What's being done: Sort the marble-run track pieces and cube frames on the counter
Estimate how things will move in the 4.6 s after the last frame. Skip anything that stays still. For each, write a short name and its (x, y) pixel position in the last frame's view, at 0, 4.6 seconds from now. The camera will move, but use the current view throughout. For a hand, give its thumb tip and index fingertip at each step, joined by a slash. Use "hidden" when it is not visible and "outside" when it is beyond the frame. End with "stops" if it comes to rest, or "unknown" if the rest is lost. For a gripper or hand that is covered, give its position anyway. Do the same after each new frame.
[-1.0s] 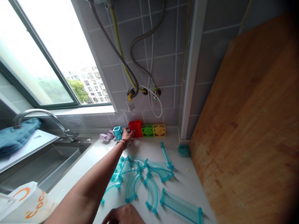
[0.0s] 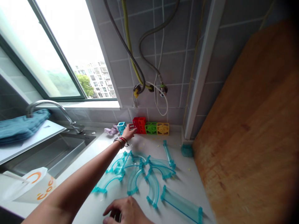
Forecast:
light blue cube frame stack: (121, 128) (132, 124)

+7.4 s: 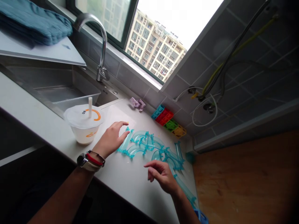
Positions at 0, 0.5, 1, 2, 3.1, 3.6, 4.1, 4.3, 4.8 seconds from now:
straight teal track piece: (148, 141) (148, 141) (148, 141) (155, 140) (159, 134) (156, 158) (150, 206) (134, 174) (139, 168)
straight teal track piece: (125, 142) (125, 142) (125, 142) (125, 142) (125, 142) (125, 142) (127, 135) (126, 132) (128, 128)
left hand: (129, 132)/(130, 126) (137, 140)/(134, 131) (147, 150)/(148, 140) (147, 157)/(147, 143) (141, 139)/(140, 129) (132, 136)/(126, 126) (130, 137)/(129, 127) (130, 135)/(130, 124) (133, 126)/(132, 120)
right hand: (149, 168)/(144, 167) (163, 139)/(160, 138) (148, 133)/(153, 131) (150, 134)/(152, 136) (163, 136)/(159, 131) unknown

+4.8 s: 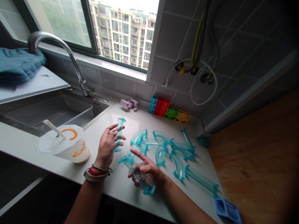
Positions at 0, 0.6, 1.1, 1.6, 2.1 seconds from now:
straight teal track piece: (137, 173) (154, 147) (149, 147) (149, 151) (148, 152)
straight teal track piece: (119, 134) (142, 142) (143, 147) (144, 151) (143, 152)
left hand: (120, 132)/(120, 125) (141, 139)/(144, 135) (145, 142)/(147, 136) (145, 145)/(149, 140) (144, 147)/(148, 140)
right hand: (140, 169)/(132, 151) (155, 147)/(155, 139) (151, 149)/(150, 140) (153, 148)/(149, 141) (153, 148)/(148, 143)

